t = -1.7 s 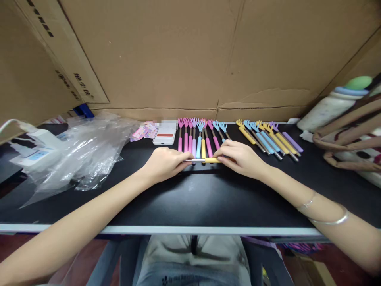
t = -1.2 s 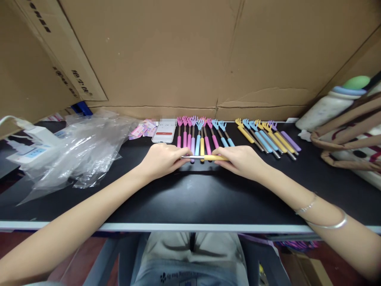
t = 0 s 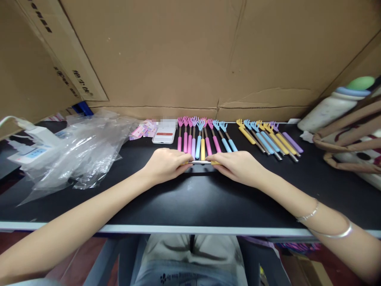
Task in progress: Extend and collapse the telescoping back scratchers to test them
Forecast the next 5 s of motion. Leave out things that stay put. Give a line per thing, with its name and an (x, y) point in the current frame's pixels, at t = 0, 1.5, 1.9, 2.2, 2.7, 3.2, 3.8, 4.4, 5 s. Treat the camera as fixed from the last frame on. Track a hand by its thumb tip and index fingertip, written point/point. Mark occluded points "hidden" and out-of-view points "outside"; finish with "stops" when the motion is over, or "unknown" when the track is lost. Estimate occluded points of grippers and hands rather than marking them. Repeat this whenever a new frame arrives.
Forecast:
right hand: (215, 165)/(208, 160) (213, 166)/(218, 168) (213, 167)/(219, 165) (214, 165)/(219, 164) (220, 164)/(225, 162) (220, 165)/(224, 162) (220, 164)/(226, 162) (222, 164)/(227, 169) (221, 164)/(225, 164)

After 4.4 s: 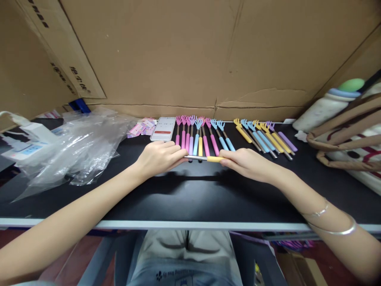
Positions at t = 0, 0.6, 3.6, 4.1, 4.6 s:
left hand: (187, 158)/(180, 155) (187, 160)/(185, 157) stops

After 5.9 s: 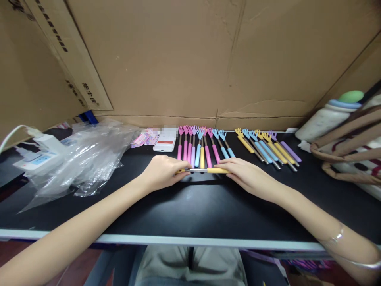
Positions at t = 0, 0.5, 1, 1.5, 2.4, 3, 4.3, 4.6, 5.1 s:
right hand: (226, 174)/(215, 169) (226, 173)/(217, 169) (226, 175)/(219, 170) (226, 178)/(219, 176) (227, 173)/(220, 168) (228, 173)/(220, 166) (225, 178)/(219, 183) (226, 176)/(222, 179) (226, 178)/(225, 180)

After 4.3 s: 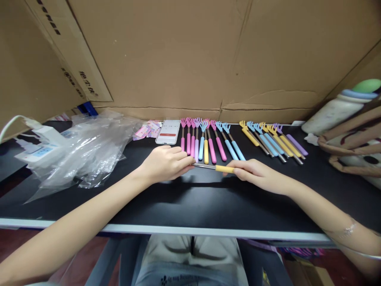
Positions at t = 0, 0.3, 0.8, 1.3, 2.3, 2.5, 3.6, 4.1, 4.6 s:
left hand: (194, 164)/(188, 162) (194, 165)/(190, 163) (194, 167)/(192, 165) (194, 167)/(192, 166) (192, 165)/(194, 161) (193, 162)/(194, 159) (189, 164)/(191, 161) (187, 167)/(186, 163) (185, 172)/(184, 165)
right hand: (231, 171)/(224, 176) (231, 170)/(227, 172) (232, 171)/(230, 174) (231, 171)/(228, 173) (235, 161)/(232, 160) (238, 161)/(234, 160) (235, 166)/(233, 165) (234, 170)/(235, 168) (231, 172)/(234, 171)

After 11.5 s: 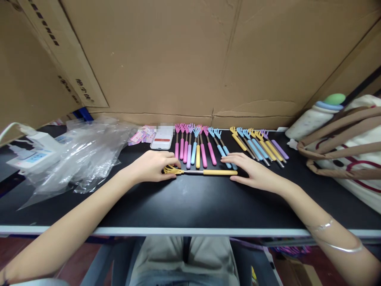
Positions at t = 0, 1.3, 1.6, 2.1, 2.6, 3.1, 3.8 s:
yellow telescoping back scratcher: (201, 172) (201, 172) (200, 172) (201, 169) (201, 168) (201, 164) (203, 163)
left hand: (176, 175)/(178, 169) (176, 173)/(178, 169) (176, 173)/(177, 169) (172, 172)/(175, 169) (175, 171)/(179, 167) (174, 167)/(180, 162) (179, 168)/(183, 162)
right hand: (231, 177)/(221, 163) (231, 176)/(227, 173) (230, 176)/(227, 173) (231, 172)/(226, 168) (230, 168)/(225, 166) (218, 165)/(213, 163) (216, 166)/(214, 162)

